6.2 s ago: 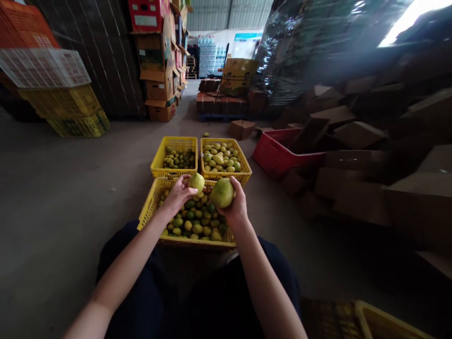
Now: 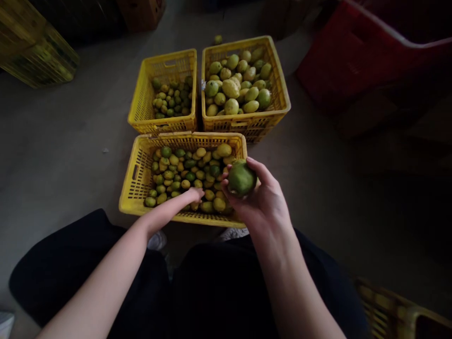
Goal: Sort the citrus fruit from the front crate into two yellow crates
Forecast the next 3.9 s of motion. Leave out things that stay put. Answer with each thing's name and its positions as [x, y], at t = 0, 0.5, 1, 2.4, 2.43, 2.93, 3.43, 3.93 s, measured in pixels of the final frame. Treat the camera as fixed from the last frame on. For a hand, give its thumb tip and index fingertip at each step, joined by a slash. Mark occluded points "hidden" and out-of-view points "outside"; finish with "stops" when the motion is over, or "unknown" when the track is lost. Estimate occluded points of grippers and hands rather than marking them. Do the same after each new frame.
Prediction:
oblong green citrus: [242, 179] [268, 173] [275, 167] [181, 206] [182, 208] [183, 188] [183, 187] [184, 193]
small yellow lemon: hidden hidden hidden [99, 204] [99, 203] [118, 191] [131, 171] [144, 175]
right hand: [246, 157]/[245, 162] [276, 149]/[262, 155] [288, 143]/[269, 147] [198, 172]/[167, 191] [195, 172]/[170, 191] [185, 159]/[177, 173] [187, 160]/[176, 172] [182, 162]/[173, 173]

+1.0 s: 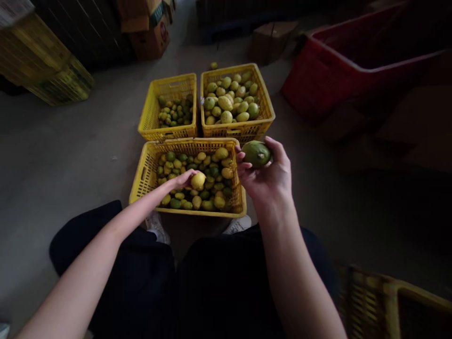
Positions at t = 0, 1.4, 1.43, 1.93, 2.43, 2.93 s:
oblong green citrus: [256, 153] [191, 178] [191, 181] [190, 176] [189, 175] [190, 180]
small yellow lemon: hidden [129, 182] [128, 182] [140, 176] [148, 164] [159, 167]
right hand: [263, 136]/[252, 140] [203, 151]/[182, 166] [201, 153]/[184, 167] [191, 153]/[185, 163] stops

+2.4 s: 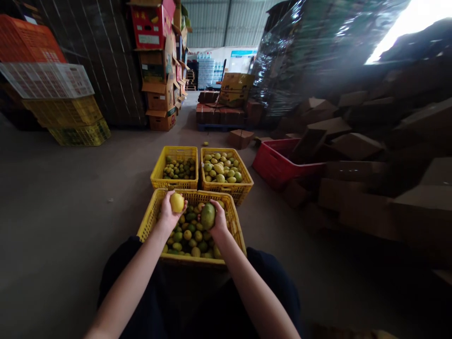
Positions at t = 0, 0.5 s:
small yellow lemon: [177, 202] [185, 206]
left hand: [175, 193]/[179, 194] [184, 194]/[188, 195]

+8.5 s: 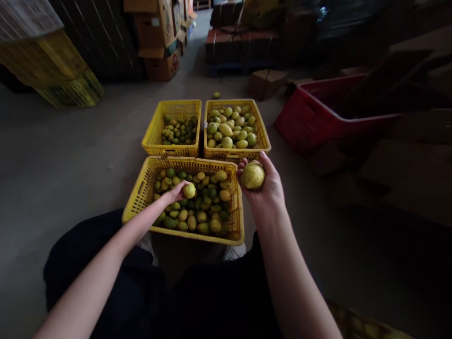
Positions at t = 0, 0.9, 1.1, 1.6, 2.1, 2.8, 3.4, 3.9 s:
tapered yellow-green lemon: [253, 175] [205, 203] [195, 201] [188, 189] [187, 194] [190, 195] [188, 189] [171, 171]
bumpy yellow-green lemon: hidden [158, 186] [152, 182] [156, 172] [165, 181] [155, 183] [152, 182] [145, 183]
right hand: [258, 153]/[254, 156] [208, 186]/[204, 180] [198, 189]/[195, 180] [192, 172]/[191, 173] [193, 177]/[185, 181] [191, 176]/[186, 181] [187, 177]/[181, 172] [175, 167]/[172, 165]

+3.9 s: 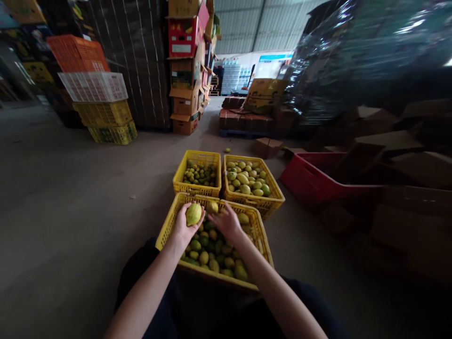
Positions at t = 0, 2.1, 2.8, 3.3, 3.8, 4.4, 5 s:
dark green citrus: hidden hidden [222, 232] [260, 232] [263, 224] [236, 215] [234, 209]
large yellow lemon: hidden hidden hidden hidden [228, 260] [204, 200] [208, 203]
left hand: [191, 204]/[191, 202] [205, 237]/[203, 235] [227, 220]/[229, 222] unknown
right hand: [218, 204]/[212, 202] [260, 225]/[263, 228] [258, 233]/[261, 215] [262, 227]/[262, 214] [263, 223]/[269, 210] [241, 210]/[240, 210] [243, 201]/[235, 197]

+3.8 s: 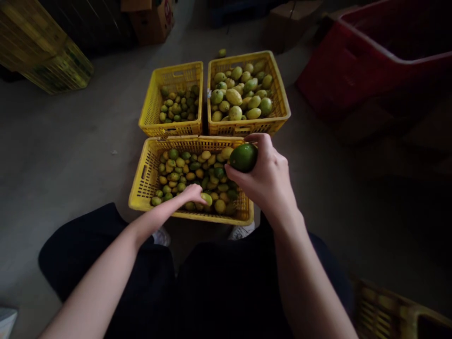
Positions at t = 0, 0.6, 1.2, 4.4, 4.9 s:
dark green citrus: [244, 157] [205, 156] [198, 150] [163, 112] hidden
large yellow lemon: [206, 200] [146, 150] [142, 156] [219, 157] hidden
left hand: [209, 201]/[200, 196] [135, 146]/[150, 134] [127, 138]/[145, 135] [136, 140]/[150, 138] [135, 152]/[140, 147]
right hand: [228, 165]/[241, 141] [181, 158]/[192, 154] [176, 143]/[172, 138] [223, 138]/[220, 142] unknown

